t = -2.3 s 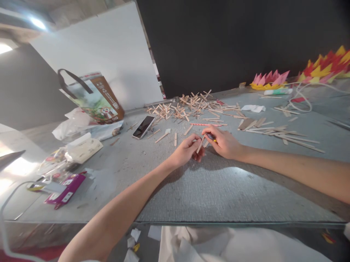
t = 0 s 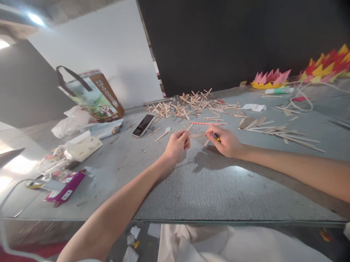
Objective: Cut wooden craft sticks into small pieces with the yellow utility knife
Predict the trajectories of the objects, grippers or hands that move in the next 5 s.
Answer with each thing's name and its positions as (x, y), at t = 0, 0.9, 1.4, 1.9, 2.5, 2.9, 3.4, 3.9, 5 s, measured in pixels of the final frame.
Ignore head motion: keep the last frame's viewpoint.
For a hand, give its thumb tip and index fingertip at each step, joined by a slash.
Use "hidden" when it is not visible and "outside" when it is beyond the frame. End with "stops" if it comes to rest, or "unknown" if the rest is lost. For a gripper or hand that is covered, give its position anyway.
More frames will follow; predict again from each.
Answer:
yellow utility knife: (216, 137) (215, 139) (222, 126) (221, 135) (226, 133) (224, 131) (222, 133) (220, 135) (193, 116)
wooden craft stick: (197, 135) (196, 138) (208, 124) (199, 125) (192, 121) (188, 117) (187, 121) (187, 121) (186, 113)
short wooden craft stick piece: (189, 127) (189, 127) (189, 127) (189, 127) (189, 125) (188, 120) (188, 121) (187, 120) (188, 114)
left hand: (191, 131)/(186, 140) (186, 127)/(187, 141) (205, 125)/(203, 135) (193, 125)/(191, 136) (190, 118)/(190, 131) (189, 118)/(190, 128) (188, 120)/(189, 123) (188, 119)/(187, 125) (185, 113)/(186, 122)
right hand: (208, 135)/(209, 140) (208, 139)/(207, 142) (214, 124)/(210, 123) (219, 132)/(209, 128) (219, 132)/(214, 133) (219, 130)/(213, 130) (217, 132)/(212, 133) (214, 134)/(212, 135) (187, 113)/(186, 116)

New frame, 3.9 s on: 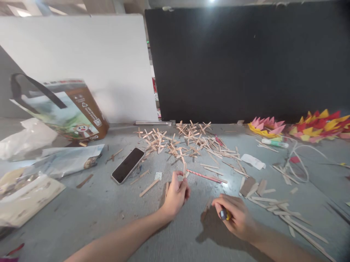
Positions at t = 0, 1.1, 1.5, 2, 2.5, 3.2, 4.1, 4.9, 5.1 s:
yellow utility knife: (225, 214) (194, 176) (197, 176) (199, 174) (198, 174) (196, 171) (199, 172) (191, 168) (189, 169)
wooden craft stick: (186, 175) (186, 167) (188, 167) (189, 168) (189, 168) (173, 158) (169, 156) (173, 160) (174, 160)
short wooden craft stick piece: (185, 168) (187, 165) (189, 165) (190, 166) (191, 166) (184, 175) (180, 182) stops
left hand: (188, 177)/(184, 178) (186, 170)/(185, 176) (187, 170)/(186, 175) (187, 169)/(188, 175) (188, 171)/(188, 177) (177, 163)/(176, 166) (174, 161)/(172, 168) (174, 160)/(176, 167) (174, 162)/(177, 167)
right hand: (218, 207)/(215, 210) (188, 171)/(186, 172) (190, 171)/(187, 172) (190, 170)/(188, 170) (190, 170)/(189, 173) (190, 169)/(189, 170) (188, 169)/(192, 161) (189, 171)/(184, 160) (189, 172)/(182, 161)

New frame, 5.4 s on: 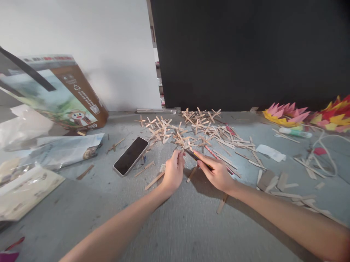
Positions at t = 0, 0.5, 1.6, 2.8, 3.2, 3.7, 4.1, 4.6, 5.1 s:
yellow utility knife: (201, 160) (197, 161) (197, 169) (200, 160) (200, 161) (201, 160) (207, 156) (200, 171) (206, 172)
wooden craft stick: (183, 149) (183, 152) (182, 149) (183, 148) (182, 148) (184, 148) (186, 151) (191, 153) (195, 159)
left hand: (182, 154)/(185, 159) (179, 161)/(183, 159) (182, 153)/(182, 162) (183, 151)/(185, 158) (182, 153)/(183, 160) (184, 151)/(186, 157) (186, 153)/(188, 159) (192, 169)/(190, 168) (193, 168)/(195, 170)
right hand: (200, 162)/(193, 151) (197, 163)/(192, 154) (195, 164)/(191, 152) (197, 162)/(192, 151) (196, 162)/(191, 153) (198, 161)/(192, 153) (201, 160)/(197, 153) (201, 167)/(190, 156) (201, 167)/(195, 163)

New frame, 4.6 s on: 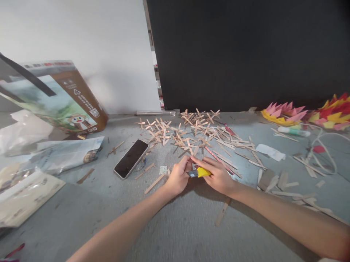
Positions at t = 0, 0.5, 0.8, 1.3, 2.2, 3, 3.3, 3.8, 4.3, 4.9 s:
yellow utility knife: (201, 172) (206, 173) (208, 172) (205, 172) (206, 167) (200, 163) (199, 164) (200, 173) (202, 168) (204, 158)
wooden craft stick: (191, 154) (195, 160) (195, 157) (193, 157) (186, 151) stops
left hand: (192, 170)/(190, 170) (193, 170)/(195, 171) (193, 164)/(194, 169) (192, 162)/(193, 168) (188, 159)/(190, 159) (186, 160)/(187, 160) (185, 161)/(186, 157) (187, 159)/(187, 160) (187, 156)/(187, 159) (189, 156)/(188, 161)
right hand: (201, 168)/(190, 158) (201, 168)/(195, 164) (201, 168)/(196, 162) (201, 169)/(192, 162) (200, 169)/(198, 158) (199, 165)/(192, 155) (198, 166)/(191, 159) (195, 166)/(191, 168) (196, 163)/(197, 171) (200, 161)/(194, 157)

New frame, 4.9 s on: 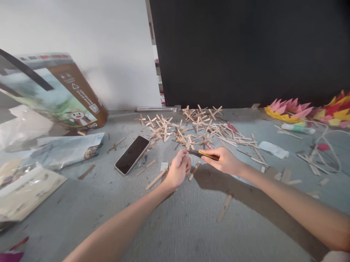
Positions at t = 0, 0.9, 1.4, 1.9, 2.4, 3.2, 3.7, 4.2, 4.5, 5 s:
yellow utility knife: (206, 155) (203, 165) (204, 163) (201, 162) (200, 162) (205, 165) (207, 164) (207, 163) (207, 162) (206, 155)
wooden craft stick: (187, 148) (194, 151) (196, 154) (194, 155) (188, 153) (177, 149) (178, 152) (182, 158) (182, 158) (165, 137)
left hand: (191, 153)/(189, 158) (197, 167)/(198, 161) (197, 166)/(198, 163) (195, 167)/(198, 168) (195, 168)/(197, 170) (189, 150)/(184, 160) (188, 154)/(183, 166) (182, 149)/(186, 166) (181, 149)/(185, 166) (168, 135)/(168, 153)
right hand: (202, 158)/(195, 153) (205, 163)/(192, 154) (203, 162)/(195, 159) (203, 162)/(196, 159) (202, 163)/(196, 160) (201, 165)/(200, 165) (201, 165)/(199, 163) (200, 165)/(199, 163) (202, 164)/(199, 160) (202, 156)/(200, 151)

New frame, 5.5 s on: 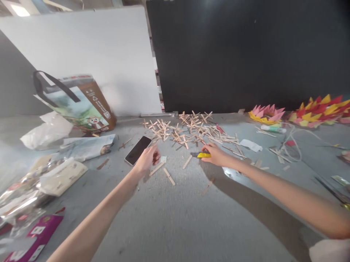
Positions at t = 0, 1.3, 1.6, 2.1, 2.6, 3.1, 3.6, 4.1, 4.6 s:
wooden craft stick: (155, 147) (187, 161) stops
left hand: (160, 144)/(155, 155) (187, 166)/(187, 170) (186, 166)/(188, 170) (187, 166)/(189, 171) (187, 167)/(190, 172) (185, 164)/(190, 170) stops
right hand: (202, 159)/(202, 153) (195, 161)/(191, 161) (193, 163)/(190, 163) (194, 166)/(189, 163) (198, 167)/(189, 163) (196, 167)/(189, 164) (194, 168)/(190, 167) stops

